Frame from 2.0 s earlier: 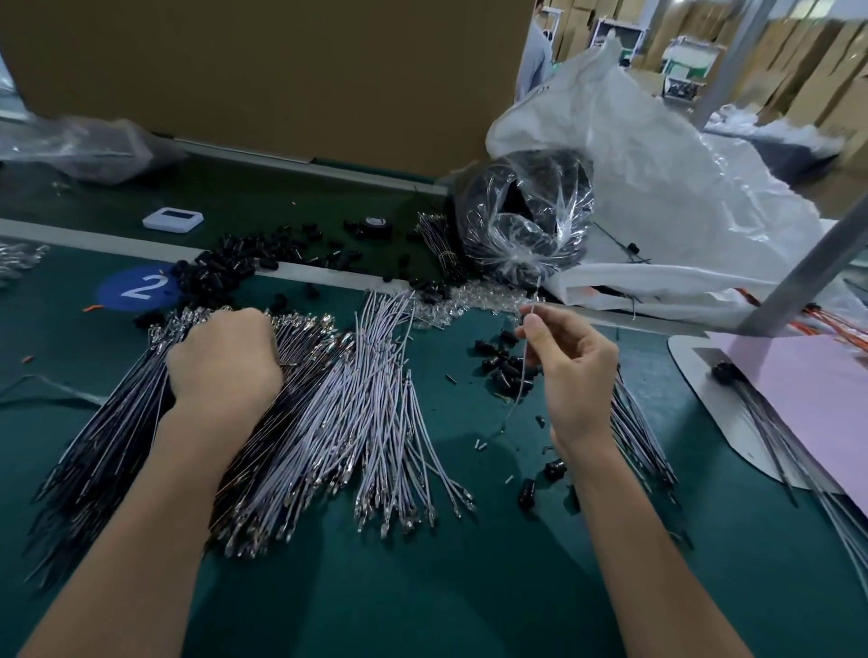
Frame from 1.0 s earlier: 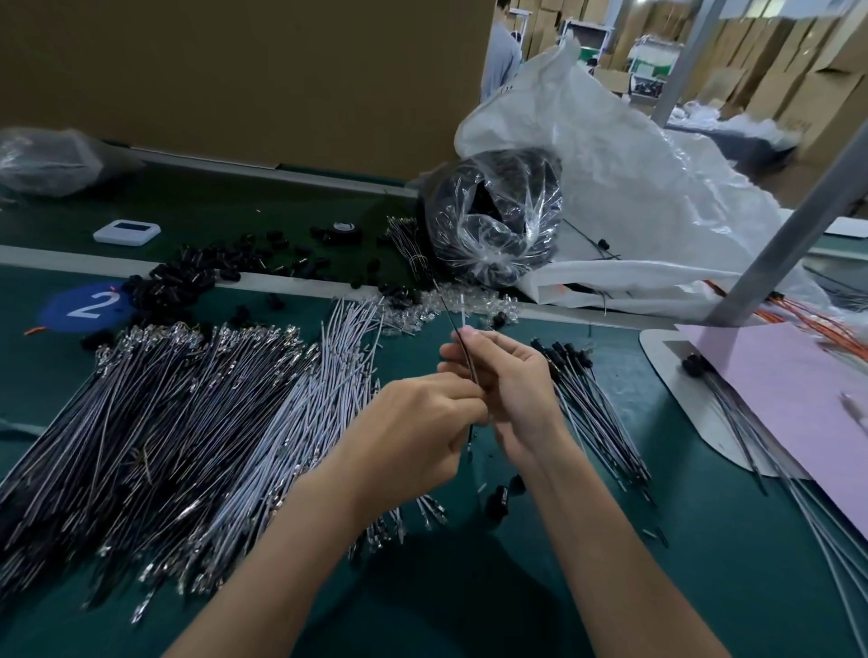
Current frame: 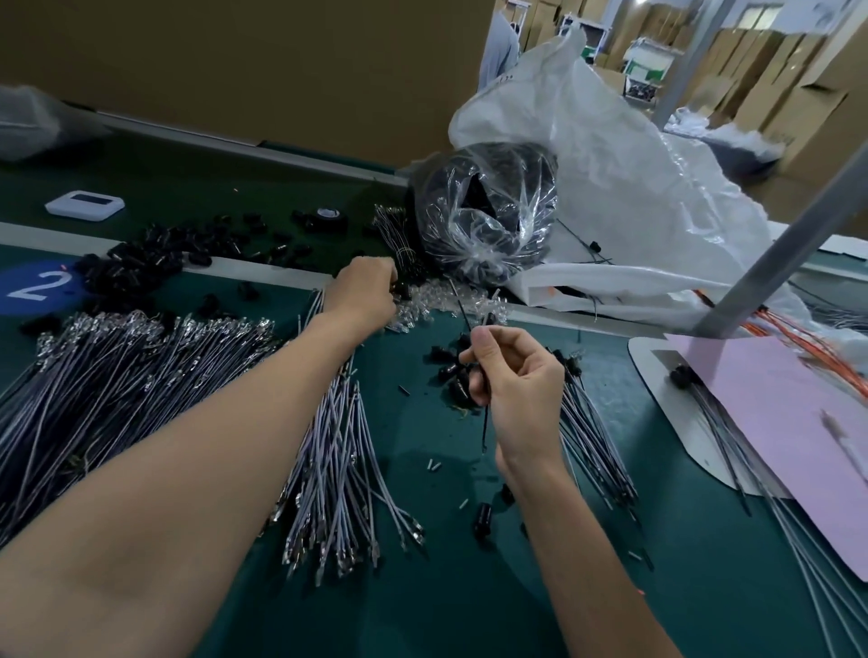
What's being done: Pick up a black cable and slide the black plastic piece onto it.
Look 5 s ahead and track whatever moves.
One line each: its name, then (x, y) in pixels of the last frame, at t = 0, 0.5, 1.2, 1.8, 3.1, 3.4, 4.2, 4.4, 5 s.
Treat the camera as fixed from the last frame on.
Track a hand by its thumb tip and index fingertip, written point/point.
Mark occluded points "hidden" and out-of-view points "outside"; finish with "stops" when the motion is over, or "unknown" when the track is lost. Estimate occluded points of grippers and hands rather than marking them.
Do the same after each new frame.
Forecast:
white cable: (479, 355) (474, 339) (461, 341) (451, 350) (451, 353) (437, 363) (455, 332) (407, 423) (376, 409)
black cable: (480, 360) (474, 341) (463, 349) (456, 361) (447, 356) (437, 364) (458, 336) (451, 426) (396, 412)
black plastic socket: hidden (398, 280) (395, 325) (417, 352) (414, 349) (429, 360) (527, 315) (440, 344) (398, 330)
left hand: (381, 294)/(390, 284) (390, 288)/(406, 271) (391, 335)/(409, 312) (416, 359)/(418, 340) (407, 347)/(409, 342) (415, 353)/(420, 354) (391, 351)/(411, 365) (392, 330)/(413, 326) (394, 346)/(406, 322)
right hand: (476, 329)/(470, 337) (470, 337)/(466, 335) (458, 344)/(450, 344) (445, 351)/(439, 351) (448, 348)/(447, 345) (427, 364)/(432, 336) (534, 313)/(510, 314) (442, 344)/(440, 326) (386, 377)/(382, 382)

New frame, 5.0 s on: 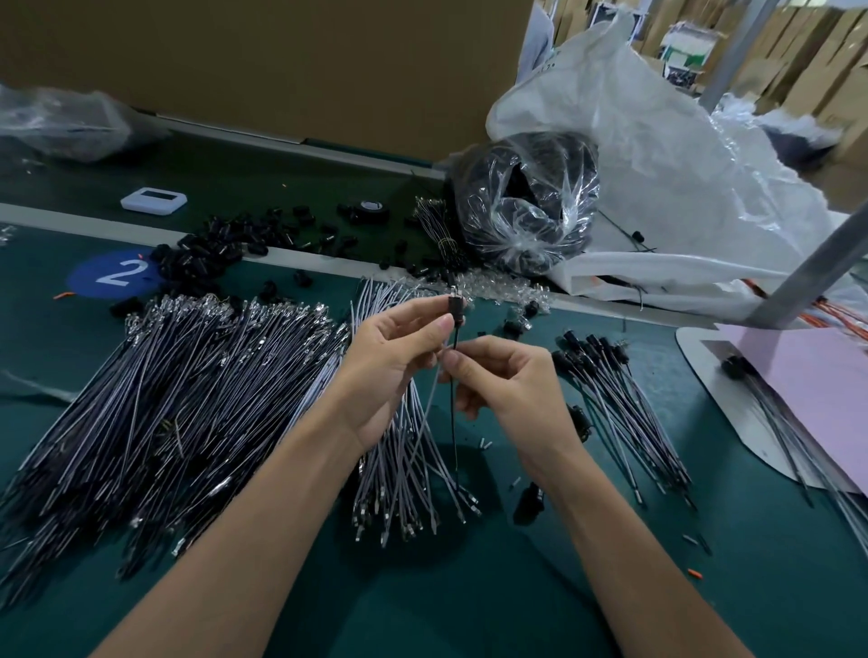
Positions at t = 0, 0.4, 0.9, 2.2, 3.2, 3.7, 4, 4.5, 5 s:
white cable: (434, 387) (437, 387) (438, 391) (443, 399) (451, 398) (458, 402) (460, 402) stops
black cable: (453, 391) (456, 392) (456, 396) (476, 396) (468, 398) (476, 399) stops
black plastic socket: (456, 311) (458, 311) (446, 317) (442, 327) (458, 326) (449, 326) stops
left hand: (453, 325)/(462, 304) (456, 319)/(465, 300) (443, 307)/(453, 296) (436, 315)/(438, 300) (464, 330)/(464, 296) (442, 305)/(451, 301) stops

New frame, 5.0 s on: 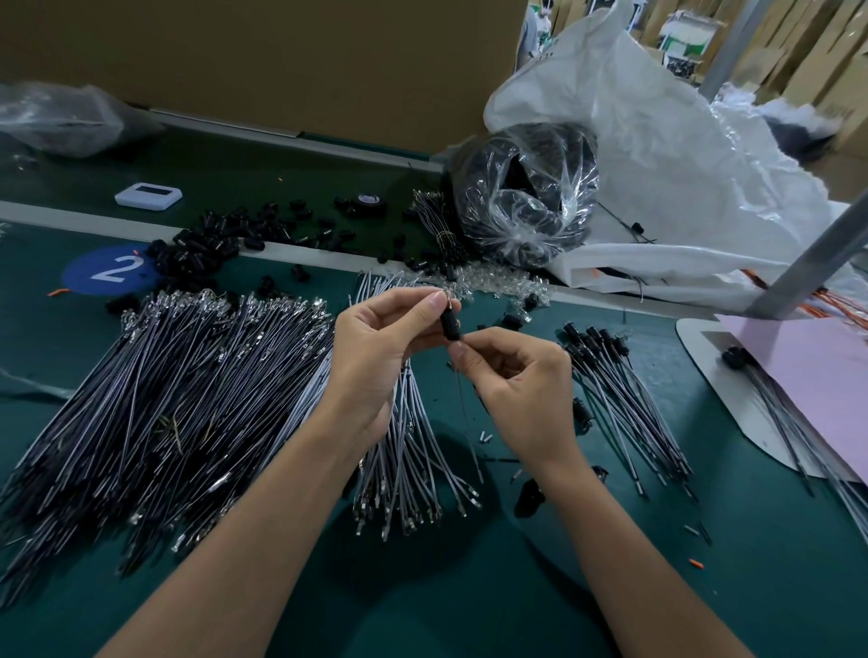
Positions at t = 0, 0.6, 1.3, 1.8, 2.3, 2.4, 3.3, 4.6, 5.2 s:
white cable: (464, 400) (460, 400) (467, 402) (475, 396) (468, 392) (469, 392) (380, 394) hidden hidden
black cable: (475, 387) (476, 387) (471, 394) (485, 393) (480, 389) (482, 389) (384, 392) hidden hidden
black plastic socket: (450, 323) (449, 326) (450, 324) (464, 312) (462, 304) (464, 303) (422, 317) (456, 326) (470, 334)
small clear bulb: hidden hidden hidden hidden hidden hidden hidden (470, 316) (481, 331)
left hand: (444, 300)/(451, 297) (448, 304)/(451, 302) (445, 307)/(454, 303) (479, 337)/(484, 320) (478, 331)/(480, 292) (481, 329)/(482, 292) (434, 338)/(431, 323) (458, 340)/(465, 323) (467, 340)/(467, 330)
right hand: (452, 345)/(446, 350) (451, 348)/(447, 353) (445, 344)/(432, 353) (462, 338)/(449, 339) (456, 340)/(444, 345) (458, 338)/(443, 345) (529, 326)/(511, 320) (468, 320)/(472, 308) (484, 333)/(477, 318)

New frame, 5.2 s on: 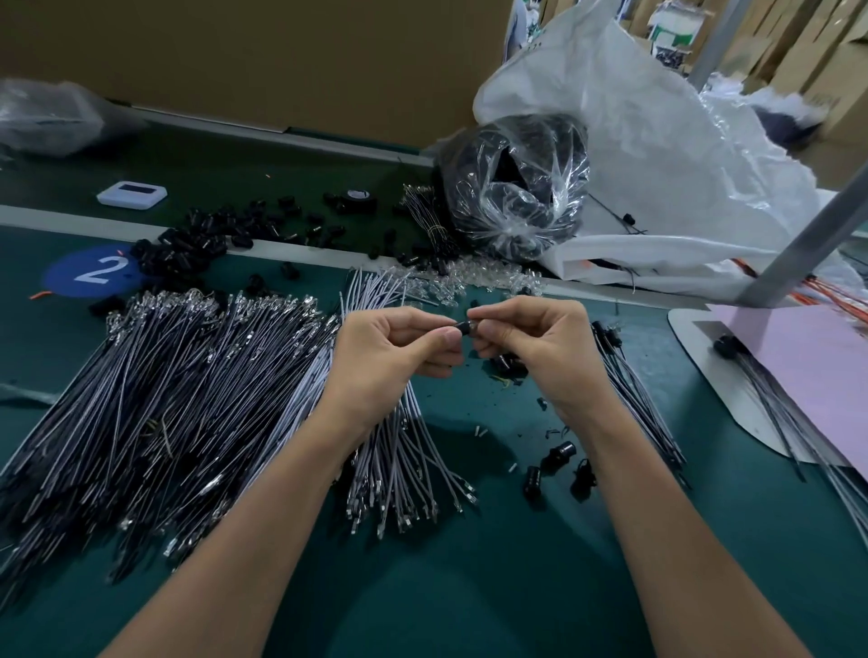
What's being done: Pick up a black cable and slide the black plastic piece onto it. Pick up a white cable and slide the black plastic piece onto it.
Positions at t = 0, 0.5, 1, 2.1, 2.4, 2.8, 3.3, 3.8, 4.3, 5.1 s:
black plastic socket: (462, 328) (468, 334) (716, 258) hidden hidden hidden hidden hidden hidden hidden
small clear bulb: (473, 326) (584, 287) (718, 240) hidden hidden hidden hidden hidden hidden hidden
white cable: hidden hidden hidden (470, 340) (462, 356) (470, 342) (461, 344) (478, 333) (513, 324) (514, 318)
black cable: hidden hidden hidden hidden hidden (305, 303) (463, 338) (480, 336) (510, 330) (504, 317)
left hand: (459, 335)/(459, 324) (463, 339)/(465, 332) (314, 252)/(381, 277) (329, 292)/(320, 296) (280, 369)/(278, 368) (308, 298)/(316, 288) (426, 383)/(463, 394) (454, 410)/(492, 411) (404, 294)/(427, 281) (430, 270)/(450, 263)
right hand: (476, 327)/(469, 312) (474, 335)/(467, 318) (727, 232)/(693, 243) (460, 334)/(456, 327) (451, 340)/(446, 347) (459, 326)/(450, 329) (453, 334)/(437, 334) (477, 318)/(461, 314) (505, 310)/(503, 300) (505, 311)/(502, 302)

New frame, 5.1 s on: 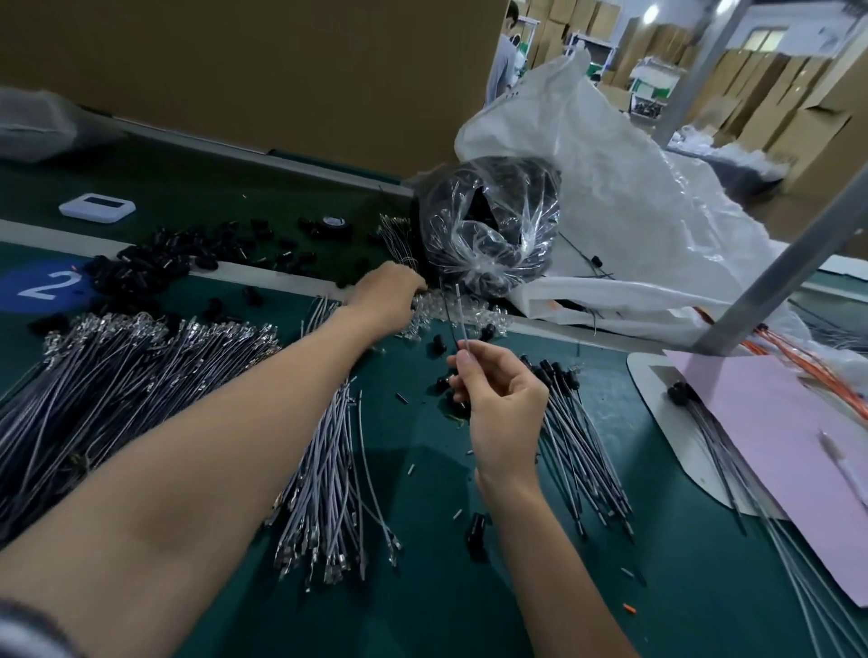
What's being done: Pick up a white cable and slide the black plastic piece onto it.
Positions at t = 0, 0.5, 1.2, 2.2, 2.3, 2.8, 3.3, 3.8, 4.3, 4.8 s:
white cable: (468, 360) (473, 357) (431, 360) (439, 368) (431, 369) (418, 377) (415, 380) (417, 379) (413, 393) (395, 358)
black cable: (458, 358) (464, 357) (426, 365) (433, 375) (424, 377) (411, 385) (411, 384) (412, 384) (410, 399) (392, 359)
black plastic socket: hidden (391, 258) (358, 318) (380, 343) (392, 352) (353, 337) (344, 330) (361, 337) (393, 364) (402, 365)
left hand: (396, 302)/(417, 296) (396, 267)/(404, 255) (348, 314)/(355, 313) (372, 345)/(382, 330) (385, 352)/(394, 336) (340, 325)/(346, 314) (331, 319)/(335, 315) (349, 328)/(348, 324) (385, 345)/(385, 341) (371, 335)/(383, 331)
right hand: (460, 352)/(457, 344) (467, 352)/(464, 344) (429, 364)/(421, 360) (428, 363)/(423, 362) (421, 365)/(417, 365) (410, 374)/(411, 375) (410, 376)/(407, 379) (416, 370)/(410, 380) (402, 378)/(406, 361) (400, 374)/(405, 367)

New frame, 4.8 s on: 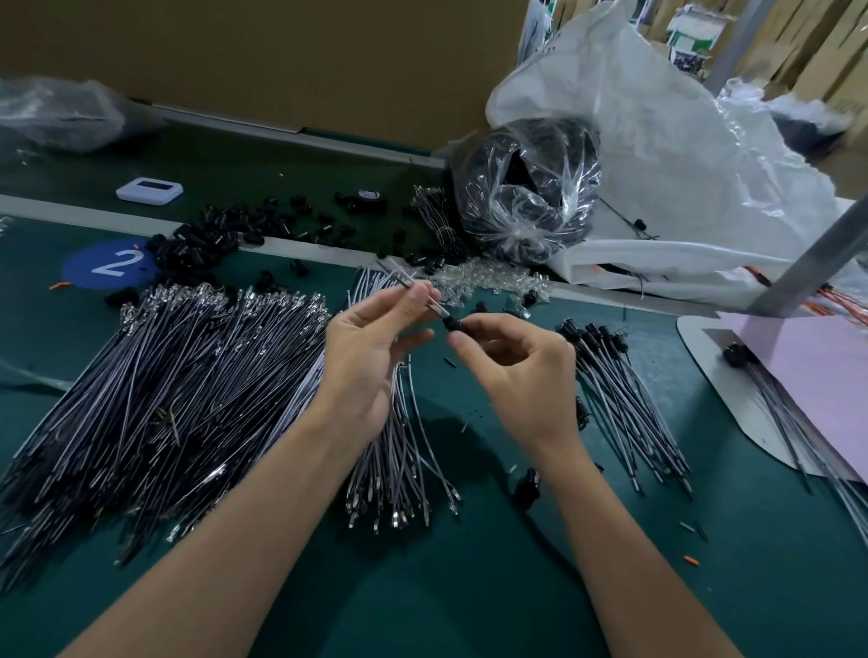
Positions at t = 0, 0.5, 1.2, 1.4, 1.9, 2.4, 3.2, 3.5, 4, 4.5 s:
white cable: (448, 317) (442, 279) (465, 405) (457, 405) (471, 398) (470, 401) (472, 400) (473, 401) (469, 389) (460, 404)
black cable: (445, 319) (442, 285) (465, 395) (452, 398) (467, 398) (473, 401) (468, 400) (475, 406) (472, 394) (459, 393)
black plastic socket: (453, 326) (522, 289) (465, 309) (445, 311) (456, 316) (450, 323) (443, 320) stops
left hand: (425, 294)/(436, 290) (355, 262)/(372, 271) (464, 321)/(472, 307) (444, 308)/(451, 299) (462, 322)/(458, 302) (445, 308)/(449, 299) (435, 303)/(449, 296) stops
right hand: (452, 334)/(456, 328) (518, 298)/(514, 290) (465, 319)/(470, 304) (436, 335)/(448, 314) (443, 338)/(443, 338) (441, 342)/(443, 338) (448, 341)/(438, 336) (454, 338)/(446, 329) (455, 336)/(444, 333) (447, 338)/(433, 343)

